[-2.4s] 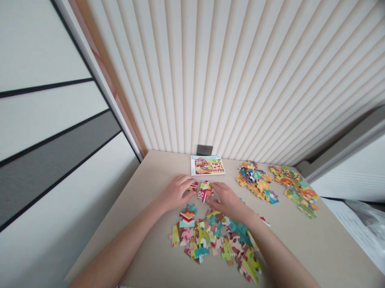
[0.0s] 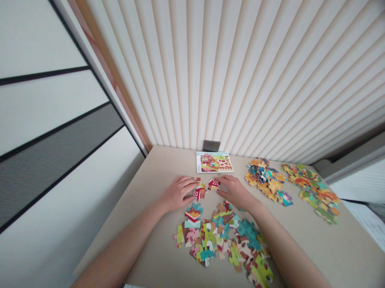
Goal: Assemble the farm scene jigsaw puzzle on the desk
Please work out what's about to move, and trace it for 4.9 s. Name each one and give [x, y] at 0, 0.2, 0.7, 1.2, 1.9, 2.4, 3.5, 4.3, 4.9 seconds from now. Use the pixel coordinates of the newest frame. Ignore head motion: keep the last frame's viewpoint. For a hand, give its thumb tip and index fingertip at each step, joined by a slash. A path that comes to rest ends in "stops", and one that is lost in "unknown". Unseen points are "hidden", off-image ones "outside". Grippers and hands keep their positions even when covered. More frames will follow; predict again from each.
red and green barn-window puzzle piece: [199, 193] [199, 193] [205, 191] [200, 190] [196, 189] [196, 190] [197, 191] [197, 190] [206, 183]
left hand: [196, 197]/[202, 186] [196, 198]/[202, 184] [198, 196]/[202, 179] [197, 200]/[203, 184] [195, 200]/[197, 180] [193, 197]/[196, 187] [195, 202]/[197, 188] [194, 198]/[197, 186] [190, 186]/[194, 179]
right hand: [218, 190]/[213, 179] [218, 190]/[214, 179] [207, 192]/[205, 180] [209, 188]/[209, 186] [214, 190]/[211, 181] [217, 190]/[212, 179] [215, 189]/[211, 180] [210, 191]/[206, 183] [214, 186]/[211, 181]

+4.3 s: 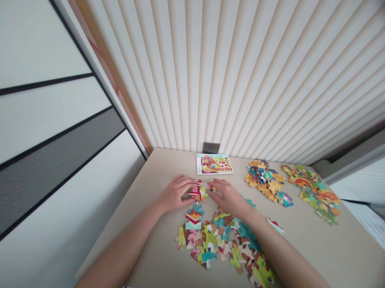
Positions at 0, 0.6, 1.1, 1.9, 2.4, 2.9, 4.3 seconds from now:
red barn-window puzzle piece: [213, 188] [214, 187] [216, 185] [216, 185] [216, 185] [216, 186] [193, 182]
red and green barn-window puzzle piece: [197, 191] [207, 185] [226, 173] [248, 206] stops
red striped barn puzzle piece: [197, 182] [193, 183] [200, 194] [202, 197] stops
left hand: [194, 200]/[198, 188] [191, 188]/[195, 181] [195, 197]/[198, 196] [199, 201]/[199, 198] [212, 189]/[212, 180] [214, 192]/[212, 183] [191, 188]/[190, 181]
right hand: [211, 192]/[206, 185] [215, 188]/[211, 182] [233, 175]/[231, 169] [257, 210]/[253, 202] [217, 222]/[213, 215] [194, 227]/[196, 216] [236, 231]/[234, 213]

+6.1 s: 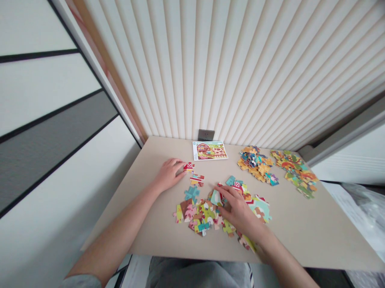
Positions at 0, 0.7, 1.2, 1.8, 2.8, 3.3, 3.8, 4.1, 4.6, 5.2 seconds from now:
mint puzzle piece with red roof peak: hidden hidden hidden hidden hidden hidden hidden [245, 208] [260, 206] [267, 205]
lime green puzzle piece: hidden hidden hidden hidden [259, 238] [290, 218] [300, 213] stops
pink and brown cow-spot puzzle piece: hidden hidden hidden hidden hidden [247, 233] [247, 233] [247, 233] [247, 233] [257, 242]
left hand: [186, 172]/[188, 165] [210, 226]/[215, 205] [190, 216]/[196, 200] [185, 219]/[186, 198] [199, 229]/[202, 214] [243, 241]/[247, 219] [246, 231]/[244, 214] [234, 228]/[237, 213] [234, 229]/[236, 214] [229, 230]/[231, 217]
right hand: [222, 206]/[214, 188] [227, 213]/[220, 200] [219, 220]/[212, 208] [228, 217]/[220, 203] [250, 247]/[252, 224] [279, 221]/[282, 210] [272, 224]/[266, 214] [266, 221]/[259, 206] [263, 215]/[256, 203] [253, 219]/[243, 213]

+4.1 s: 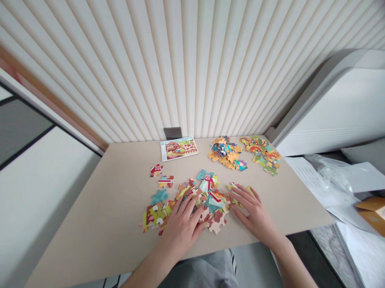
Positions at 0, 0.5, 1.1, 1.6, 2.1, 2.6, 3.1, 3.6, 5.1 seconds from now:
mint puzzle piece with red roof peak: [215, 198] [228, 194] [230, 192] stops
teal puzzle piece: [202, 174] [202, 174] [202, 174] [202, 174] [202, 174] [203, 177] [207, 177] [211, 165] hidden
pink and brown cow-spot puzzle piece: [217, 222] [217, 222] [225, 229] [226, 233] stops
left hand: [204, 221]/[206, 206] [204, 223]/[205, 207] [198, 224]/[201, 211] [206, 224]/[210, 207] [208, 228]/[210, 210] [148, 219]/[152, 208] [161, 228]/[162, 208] [155, 226]/[164, 213] [155, 228]/[167, 215]
right hand: [235, 206]/[227, 194] [232, 202]/[226, 191] [222, 207]/[213, 205] [232, 191]/[226, 186] [213, 179]/[211, 174] [207, 181]/[210, 172] [211, 179]/[214, 174] [213, 165]/[218, 166] [203, 186]/[198, 179]

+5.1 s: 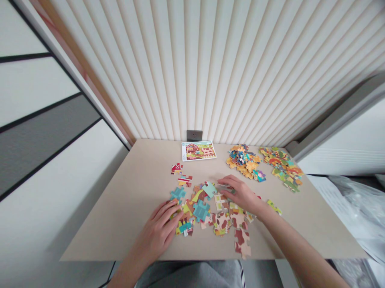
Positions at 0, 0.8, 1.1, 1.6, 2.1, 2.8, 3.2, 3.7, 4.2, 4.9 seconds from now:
teal puzzle piece: [202, 210] [202, 210] [202, 210] [202, 210] [202, 210] [196, 212] [185, 205] [173, 197] [172, 193] [169, 186]
left hand: [173, 223]/[185, 213] [174, 223]/[185, 213] [174, 223]/[184, 213] [206, 212]/[206, 192] [194, 201]/[198, 193] [196, 222]/[197, 211] [190, 203]/[193, 203] [176, 197]/[174, 190] [175, 197]/[174, 188] [169, 185]/[171, 179]
right hand: [222, 191]/[217, 183] [227, 179]/[222, 176] [219, 182]/[216, 174] [218, 193]/[212, 180] [209, 198]/[202, 184] [209, 203]/[208, 199] [215, 188]/[214, 190] [211, 201]/[206, 200] [196, 227]/[190, 219] [196, 231]/[189, 217]

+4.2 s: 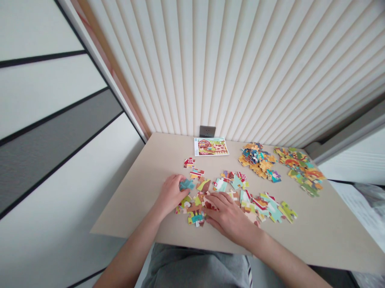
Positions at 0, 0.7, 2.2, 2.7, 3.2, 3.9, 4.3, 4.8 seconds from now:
left hand: [187, 189]/[186, 181] [182, 177]/[184, 172] [186, 205]/[188, 193] [185, 203]/[189, 192] [182, 193]/[187, 188] [188, 176]/[195, 173] [189, 176]/[194, 174] [184, 168]/[189, 163]
right hand: [207, 219]/[202, 211] [207, 222]/[201, 209] [196, 205]/[192, 193] [209, 187]/[211, 179] [217, 192]/[219, 181] [239, 181]/[234, 180] [235, 183]/[231, 182] [204, 178]/[202, 172]

